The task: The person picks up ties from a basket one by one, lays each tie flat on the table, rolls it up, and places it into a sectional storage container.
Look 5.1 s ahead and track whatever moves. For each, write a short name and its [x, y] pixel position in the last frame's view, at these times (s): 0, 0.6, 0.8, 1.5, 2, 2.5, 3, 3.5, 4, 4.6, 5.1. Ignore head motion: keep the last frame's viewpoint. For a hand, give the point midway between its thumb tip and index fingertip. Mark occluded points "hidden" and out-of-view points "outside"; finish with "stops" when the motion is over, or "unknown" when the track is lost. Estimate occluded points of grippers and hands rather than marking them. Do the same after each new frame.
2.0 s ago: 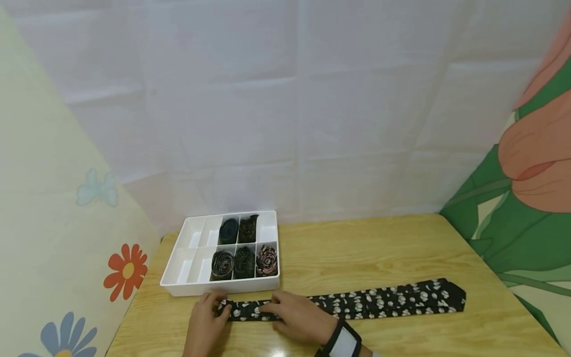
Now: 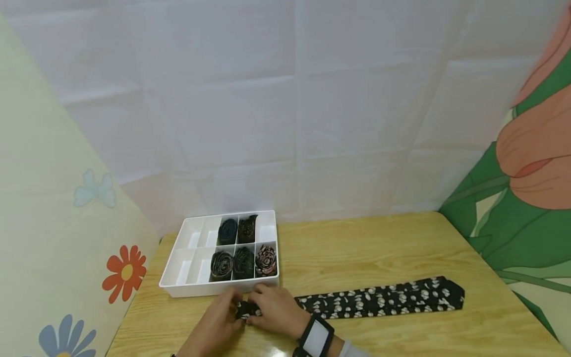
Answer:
left hand: [256, 312] [261, 317] [264, 319] [270, 324] [272, 323] [278, 324] [284, 325] [288, 327] [293, 328] [297, 329] [300, 330]
right hand: [260, 313] [265, 316] [267, 317] [274, 323] [278, 320] [282, 319] [286, 322] [290, 325] [296, 326] [299, 327] [300, 329]

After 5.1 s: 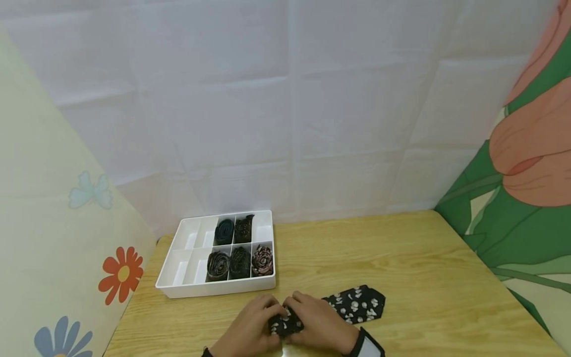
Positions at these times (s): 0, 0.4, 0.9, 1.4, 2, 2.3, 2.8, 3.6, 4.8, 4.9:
black tie with white floral pattern: [341, 306] [339, 304] [291, 322] [293, 320] [291, 324] [291, 326] [292, 329] [292, 323] [275, 290] [272, 284]
left hand: [295, 328] [297, 329] [300, 329] [303, 326] [304, 326] [304, 328] [305, 330] [299, 307] [290, 287] [286, 280]
right hand: [295, 327] [296, 327] [299, 323] [300, 323] [302, 325] [302, 326] [301, 326] [303, 320] [290, 288] [289, 280]

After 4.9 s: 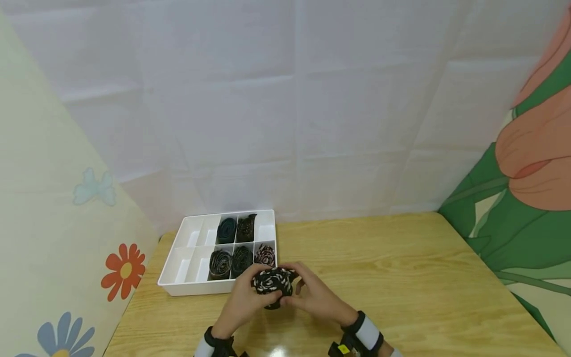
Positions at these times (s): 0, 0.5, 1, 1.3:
black tie with white floral pattern: [274, 284] [257, 245] [258, 223] hidden
left hand: [288, 280] [268, 239] [266, 219] unknown
right hand: [292, 280] [289, 257] [285, 258] unknown

